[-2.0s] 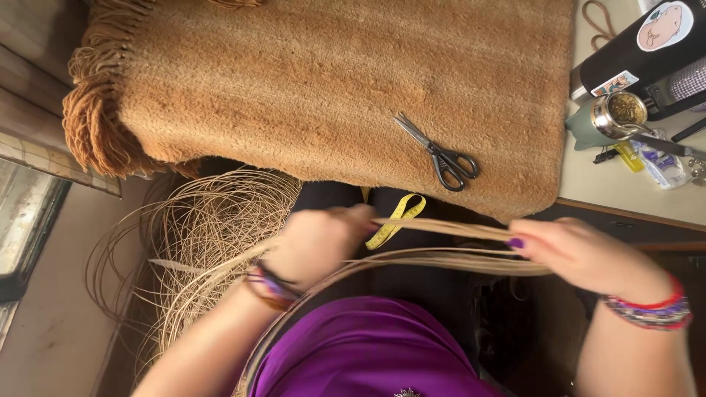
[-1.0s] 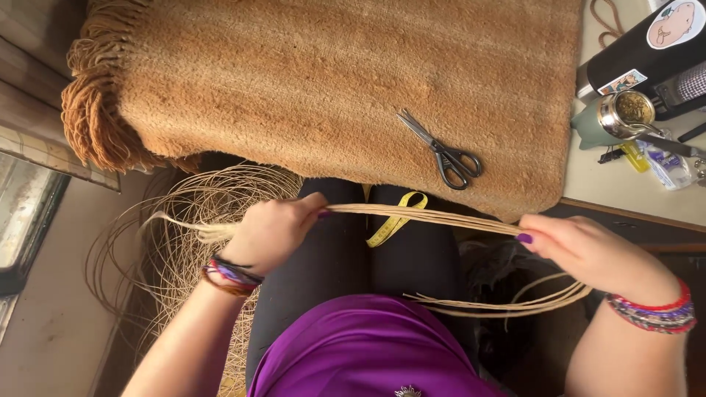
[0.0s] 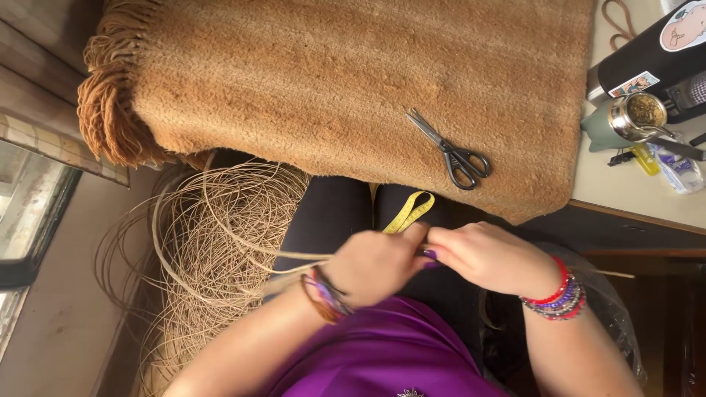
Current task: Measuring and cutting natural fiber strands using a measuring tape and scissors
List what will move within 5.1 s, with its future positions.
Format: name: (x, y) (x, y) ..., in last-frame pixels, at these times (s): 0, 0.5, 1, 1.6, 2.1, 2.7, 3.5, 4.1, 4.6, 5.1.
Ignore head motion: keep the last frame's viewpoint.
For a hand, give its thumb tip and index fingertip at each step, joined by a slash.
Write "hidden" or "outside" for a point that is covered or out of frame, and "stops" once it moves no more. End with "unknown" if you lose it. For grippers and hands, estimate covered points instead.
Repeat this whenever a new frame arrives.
black-handled scissors: (449, 149) (449, 149) (450, 148) (470, 231) (429, 234) (432, 236) (474, 133) stops
yellow measuring tape: (409, 212) (409, 212) (409, 212) (409, 212) (409, 212) (409, 212) (409, 212) (409, 212) (395, 216) (388, 265)
bundle of tan fiber strands: (309, 262) (395, 230) (421, 215) (370, 192) (399, 219) (406, 230) (418, 207) (344, 210) hidden hidden
long tan fiber strand: hidden hidden (469, 214) (435, 188) (460, 204) (454, 197) (465, 226) (459, 218) (421, 227) (398, 217)
left hand: (426, 260)/(424, 237) (326, 236)/(334, 229) (405, 229)/(405, 225) (363, 201)/(361, 221) (390, 222)/(386, 242) (399, 234)/(390, 253) (413, 220)/(407, 243) (337, 228)/(332, 228) (390, 234)/(386, 235) (407, 258)/(409, 256)
right hand: (437, 250)/(422, 249) (484, 241)/(474, 247) (470, 175)/(458, 159) (466, 242)/(457, 234) (424, 259)/(416, 253) (423, 257)/(422, 262) (475, 180)/(452, 164) (471, 235)/(468, 237) (434, 233)/(426, 238) (411, 227)/(409, 239)

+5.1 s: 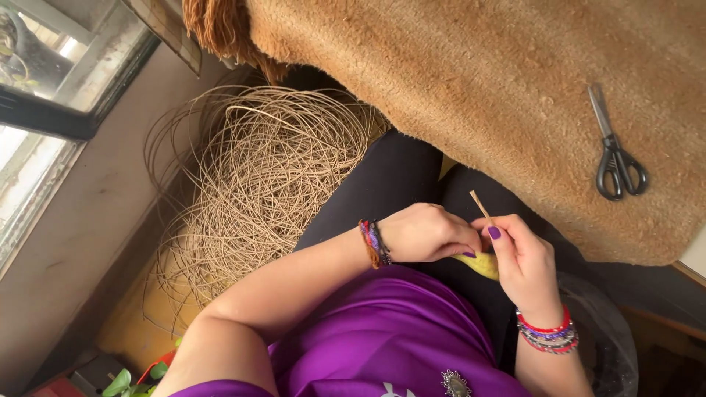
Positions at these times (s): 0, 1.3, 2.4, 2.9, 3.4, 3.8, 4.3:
yellow measuring tape: (480, 262) (431, 266) (461, 238) (455, 225) (467, 260) (476, 253) (481, 275)
long tan fiber strand: (482, 210) (450, 247) (452, 227) (445, 214) (451, 252) (455, 242) (457, 263)
left hand: (476, 255)/(477, 254) (435, 255)/(438, 243) (445, 225)/(446, 215) (359, 151)/(359, 147) (443, 235)/(450, 206) (411, 214)/(410, 213) (436, 235)/(435, 225)
right hand: (495, 225)/(484, 235) (470, 262)/(463, 280) (458, 245)/(451, 259) (520, 274)/(504, 273) (477, 273)/(468, 277) (508, 280)/(495, 277) (497, 293)/(487, 293)

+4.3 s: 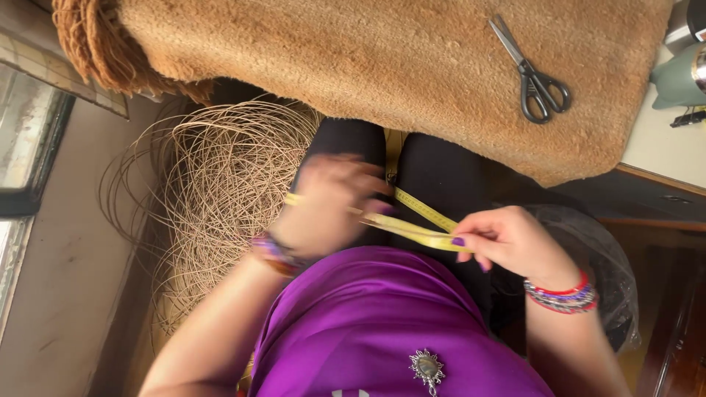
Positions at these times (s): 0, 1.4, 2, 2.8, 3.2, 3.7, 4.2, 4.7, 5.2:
yellow measuring tape: (417, 232) (458, 217) (472, 212) (451, 209) (427, 193) (342, 197) (338, 204) stops
long tan fiber strand: (414, 226) (432, 223) (435, 218) (417, 211) (399, 194) (400, 183) (446, 223) (414, 248) (409, 256)
left hand: (385, 206)/(382, 196) (400, 216)/(395, 221) (366, 207)/(357, 213) (323, 187)/(314, 196) (304, 181)/(295, 192) (298, 199)/(297, 200) (445, 218)/(437, 229) (436, 191)/(445, 194) (448, 207)/(451, 192)
right hand: (460, 243)/(452, 247) (476, 234)/(468, 237) (510, 237)/(502, 238) (518, 242)/(509, 242) (499, 219)/(489, 214) (479, 202)/(468, 198) (460, 218)/(450, 217) (443, 198)/(421, 199) (440, 202)/(423, 219)

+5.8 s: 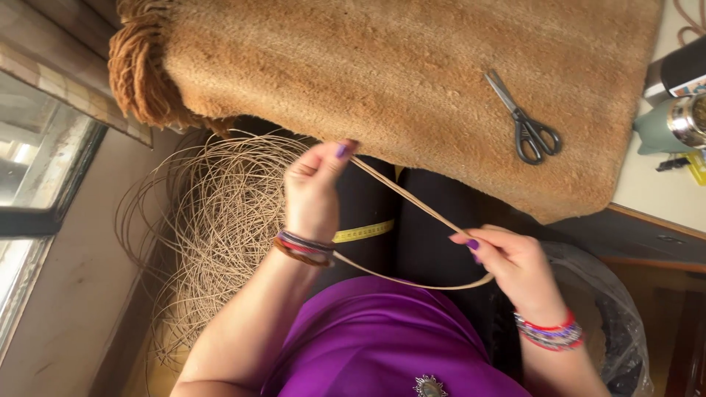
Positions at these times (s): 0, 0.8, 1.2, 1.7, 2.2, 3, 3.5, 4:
yellow measuring tape: (362, 232) (362, 232) (362, 232) (362, 232) (362, 232) (362, 232) (362, 232) (284, 240)
long tan fiber strand: (408, 196) (348, 227) (422, 211) (428, 228) (339, 203) (386, 221) (360, 209) (325, 198)
left hand: (348, 145)/(350, 141) (467, 263)/(467, 225) (324, 191)/(324, 183) (392, 225)/(391, 224) (428, 273)/(438, 207) (368, 227)/(369, 225) (333, 217)/(329, 205) (389, 266)/(388, 258)
right hand: (470, 239)/(457, 235) (465, 248)/(470, 265) (536, 254)/(520, 254) (473, 240)/(464, 242) (437, 243)/(435, 246) (415, 221)/(403, 226) (397, 214)/(391, 213) (394, 224)/(387, 227)

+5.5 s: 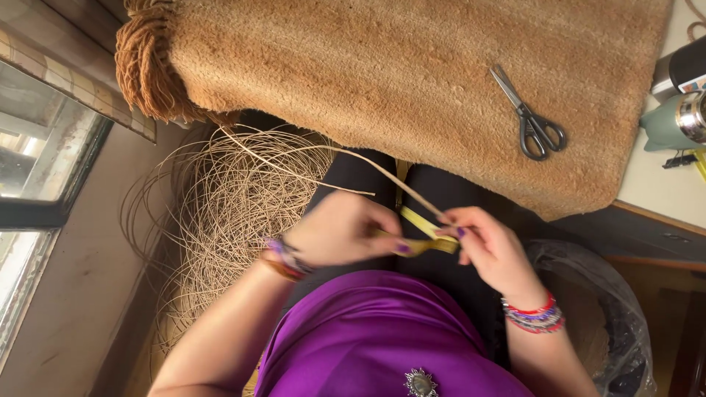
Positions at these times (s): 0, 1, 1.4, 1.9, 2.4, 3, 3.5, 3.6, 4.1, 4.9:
yellow measuring tape: (428, 240) (431, 252) (428, 237) (421, 237) (421, 221) (464, 244) (449, 227) (447, 226) (441, 223) (435, 218)
long tan fiber strand: (388, 174) (386, 180) (377, 190) (377, 186) (337, 166) (360, 200) (419, 214) (421, 213) (432, 216) (431, 213)
left hand: (401, 250)/(396, 245) (417, 250)/(415, 235) (428, 236)/(423, 215) (431, 222)/(424, 207) (358, 176)/(353, 164) (449, 235)/(451, 216) (394, 202)/(393, 200) (384, 197)/(381, 194) (360, 187)/(357, 189) (361, 188)/(358, 189)
right hand: (462, 229)/(455, 226) (444, 227)/(437, 230) (436, 228)/(431, 223) (431, 226)/(430, 219) (478, 250)/(471, 249) (463, 243)/(458, 241) (496, 247)/(489, 246) (504, 252)/(496, 250) (512, 257)/(505, 254) (503, 249)/(500, 242)

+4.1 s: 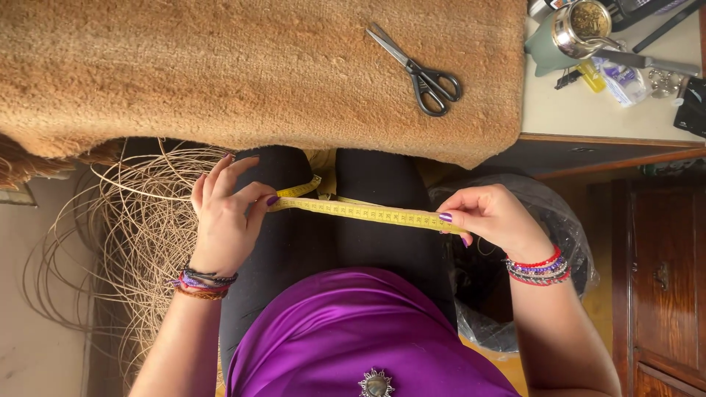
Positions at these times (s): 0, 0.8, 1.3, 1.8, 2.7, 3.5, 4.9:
black-handled scissors: (417, 71) (417, 71) (417, 71) (417, 71) (417, 72) (375, 225) (374, 89)
yellow measuring tape: (364, 212) (360, 206) (378, 226) (349, 221) (351, 230) stops
long tan fiber strand: (359, 203) (357, 198) (299, 196) (281, 209) (360, 157) (339, 187) (325, 209)
left hand: (274, 196)/(272, 197) (276, 196)/(275, 197) (374, 222)/(369, 219) (351, 231)/(343, 232) (333, 174)/(339, 166) (327, 200)/(330, 212) (322, 227)/(328, 244)
right hand: (445, 219)/(439, 218) (436, 213)/(431, 206) (392, 224)/(387, 219) (363, 227)/(363, 225) (440, 108)/(441, 72) (381, 263)/(369, 240) (399, 112)/(396, 91)

